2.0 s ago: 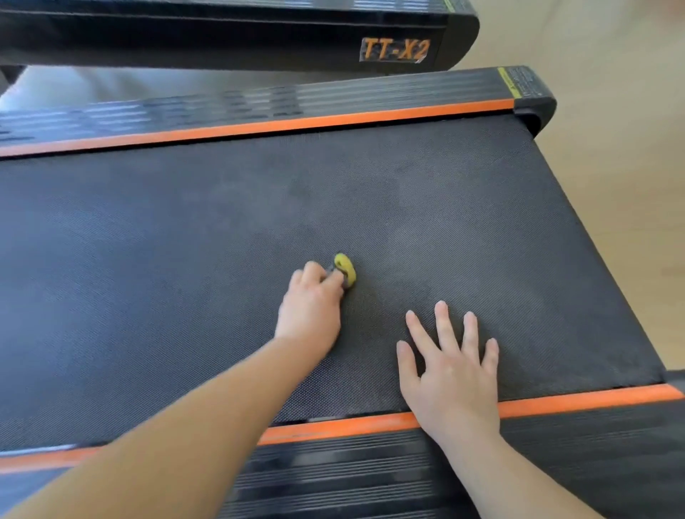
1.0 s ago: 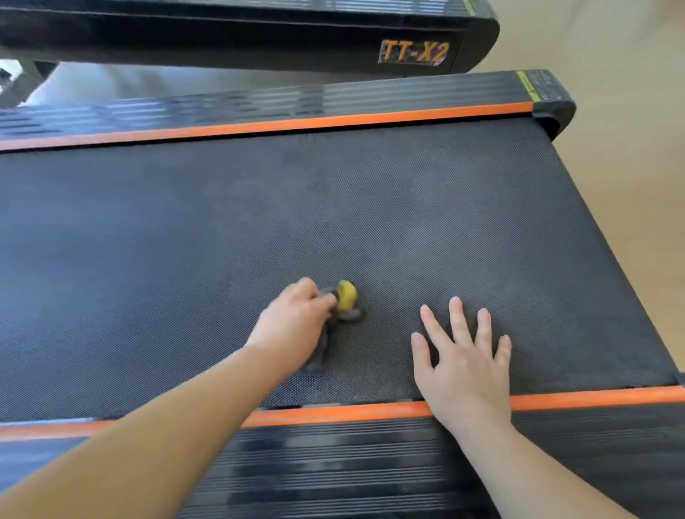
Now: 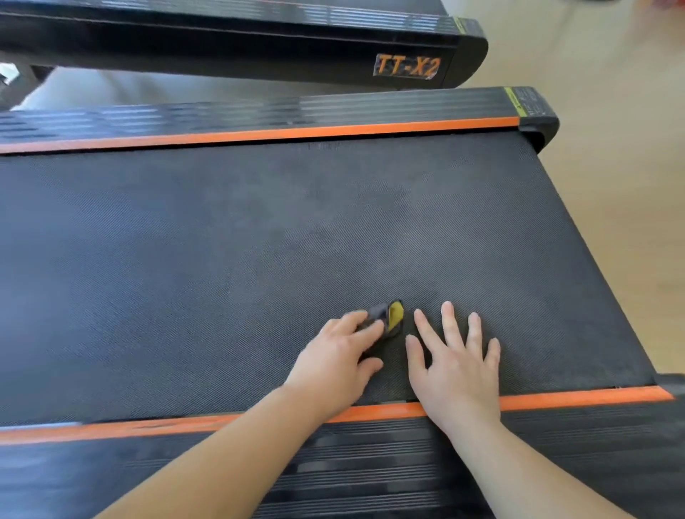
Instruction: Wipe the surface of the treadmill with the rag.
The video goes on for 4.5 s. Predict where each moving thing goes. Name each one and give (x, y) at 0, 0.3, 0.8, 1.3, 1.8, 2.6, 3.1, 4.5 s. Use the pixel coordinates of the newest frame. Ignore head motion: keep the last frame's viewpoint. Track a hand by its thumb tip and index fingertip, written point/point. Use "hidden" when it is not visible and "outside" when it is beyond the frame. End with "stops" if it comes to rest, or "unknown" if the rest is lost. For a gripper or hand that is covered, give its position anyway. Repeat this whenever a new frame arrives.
gray and yellow rag: (383, 320) (382, 321) (405, 293) (386, 327) (360, 294) (444, 320) (449, 299) (502, 348)
left hand: (382, 356)/(383, 315) (373, 346)/(379, 323) (397, 312)/(397, 306) (370, 335)/(376, 325) (364, 304)/(359, 297) (429, 322)/(434, 306) (437, 313)/(439, 305) (492, 352)/(491, 351)
right hand: (412, 340)/(419, 311) (411, 341)/(419, 311) (412, 346)/(422, 320) (504, 342)/(498, 324) (523, 367)/(522, 347) (523, 367)/(522, 344) (523, 367)/(524, 340) (523, 367)/(521, 344)

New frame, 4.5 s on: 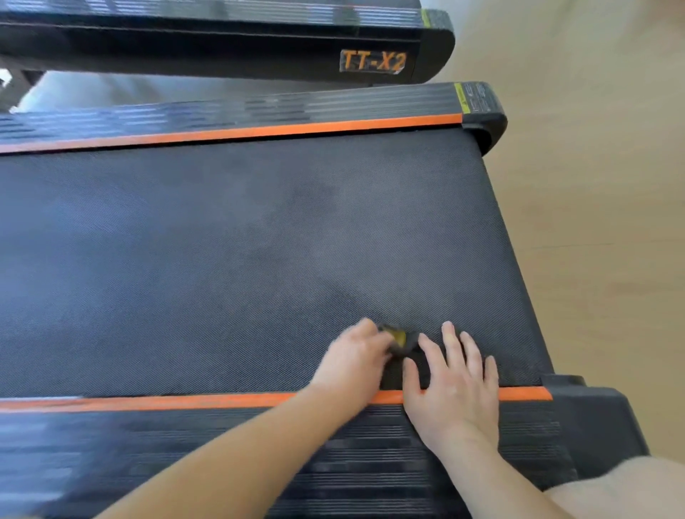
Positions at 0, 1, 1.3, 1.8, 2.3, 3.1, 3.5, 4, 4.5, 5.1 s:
gray and yellow rag: (396, 345) (377, 356) (377, 360) (409, 358) (493, 313) (529, 303) (449, 316) (424, 325) (402, 317) (373, 268)
left hand: (385, 349)/(386, 348) (360, 333)/(362, 320) (366, 354)/(354, 351) (413, 329)/(405, 323) (403, 351)/(394, 311) (389, 354)/(385, 315) (388, 354)/(384, 314) (388, 355)/(383, 315) (374, 351)/(371, 314) (296, 306)/(272, 271)
right hand: (411, 364)/(423, 342) (412, 362)/(422, 340) (408, 361)/(420, 336) (427, 318)/(412, 333) (460, 336)/(475, 304) (532, 330)/(526, 304) (476, 349)/(455, 325) (431, 363)/(415, 340) (398, 349)/(385, 317) (382, 308)/(375, 278)

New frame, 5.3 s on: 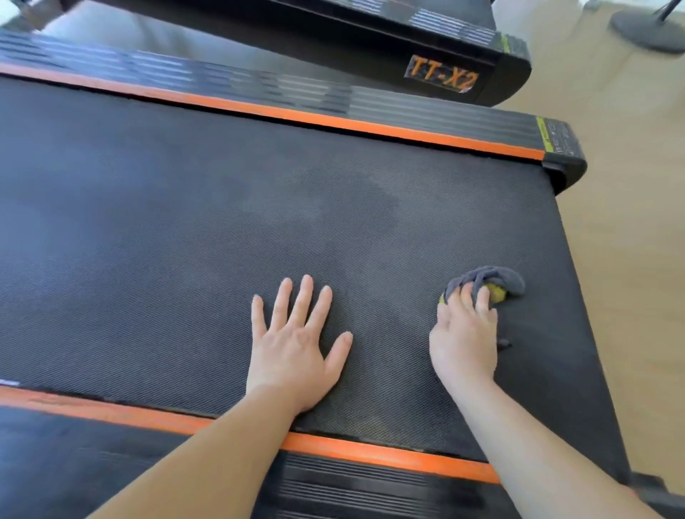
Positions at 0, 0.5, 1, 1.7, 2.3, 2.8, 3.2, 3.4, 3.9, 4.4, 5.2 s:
gray and yellow rag: (482, 287) (438, 254) (437, 248) (360, 259) (538, 264) (566, 295) (454, 276) (478, 269) (579, 325) (558, 304) (438, 192)
left hand: (349, 331)/(326, 285) (345, 331)/(323, 285) (346, 330)/(323, 284) (345, 331)/(323, 285) (345, 330)/(321, 284) (347, 332)/(323, 288) (348, 331)/(324, 288) (347, 333)/(324, 290) (347, 331)/(324, 287) (348, 332)/(324, 288) (333, 251)/(317, 221)
right hand: (443, 310)/(452, 290) (408, 271)/(412, 255) (403, 274)/(415, 252) (365, 300)/(366, 274) (512, 279)/(526, 270) (520, 299)/(527, 299) (466, 312)/(467, 284) (442, 301)/(451, 285) (543, 320)/(555, 316) (515, 320)/(527, 315) (412, 208)/(423, 189)

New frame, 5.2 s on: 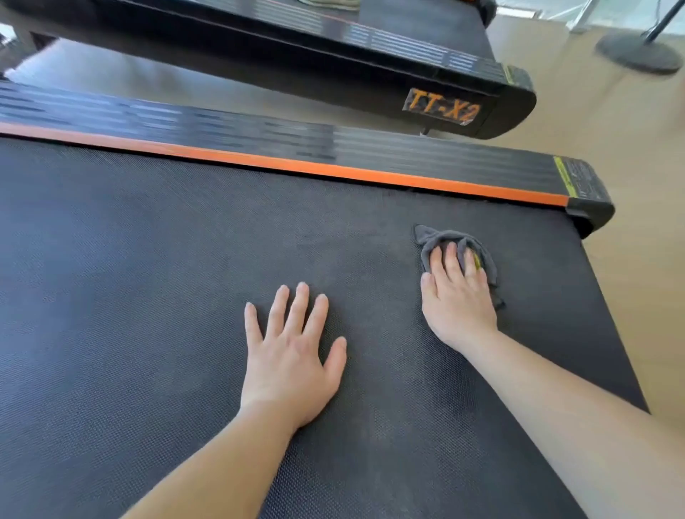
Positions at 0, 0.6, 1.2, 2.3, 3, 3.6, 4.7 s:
gray and yellow rag: (458, 253) (433, 223) (416, 228) (402, 239) (559, 252) (594, 255) (533, 233)
left hand: (340, 338)/(319, 294) (342, 337)/(321, 294) (341, 338)/(319, 299) (343, 333)/(320, 288) (340, 335)/(318, 290) (409, 338)/(389, 294) (408, 337)/(388, 293)
right hand: (428, 272)/(439, 246) (405, 244)/(415, 221) (387, 246)/(390, 227) (429, 265)/(423, 237) (524, 266)/(531, 259) (575, 266)/(592, 260) (545, 258)/(549, 237)

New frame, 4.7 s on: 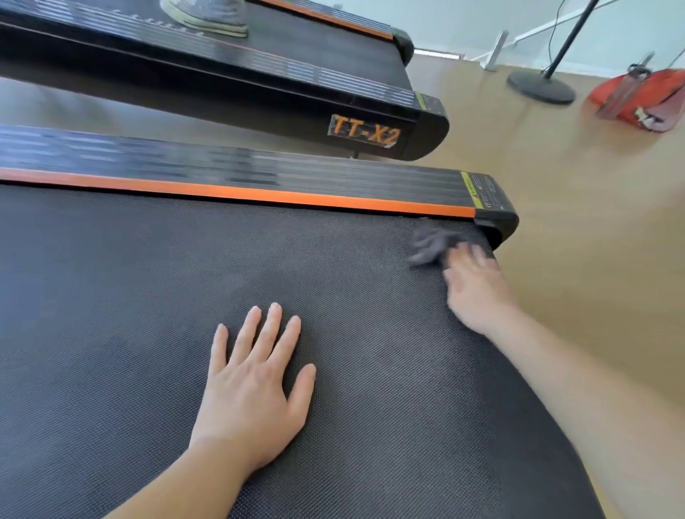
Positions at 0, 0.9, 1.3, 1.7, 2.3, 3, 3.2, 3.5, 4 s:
gray and yellow rag: (443, 245) (484, 248) (373, 245) (373, 231) (312, 257) (195, 269) (203, 268) (206, 268) (171, 364)
left hand: (310, 367)/(294, 319) (312, 366)/(295, 318) (314, 364)/(296, 309) (312, 366)/(295, 317) (297, 361)/(288, 311) (138, 389)/(119, 330) (134, 390)/(116, 330) (134, 392)/(116, 331) (135, 374)/(134, 310)
right hand: (455, 268)/(460, 248) (448, 270)/(458, 261) (343, 270)/(363, 237) (343, 238)/(359, 226) (309, 287)/(313, 260) (167, 309)/(177, 277) (231, 292)/(224, 262) (206, 325)/(210, 299) (290, 359)/(303, 334)

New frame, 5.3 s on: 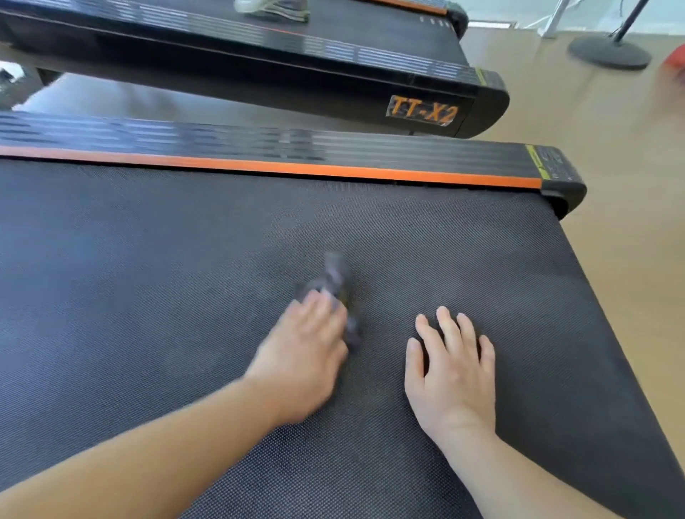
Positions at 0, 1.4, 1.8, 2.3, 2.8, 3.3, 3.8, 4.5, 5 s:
gray and yellow rag: (333, 291) (391, 300) outside hidden hidden hidden hidden hidden hidden
left hand: (342, 344)/(342, 315) (386, 314)/(386, 280) outside/(542, 483) unknown
right hand: (417, 344)/(424, 322) (453, 324)/(431, 315) (599, 340)/(587, 370) unknown

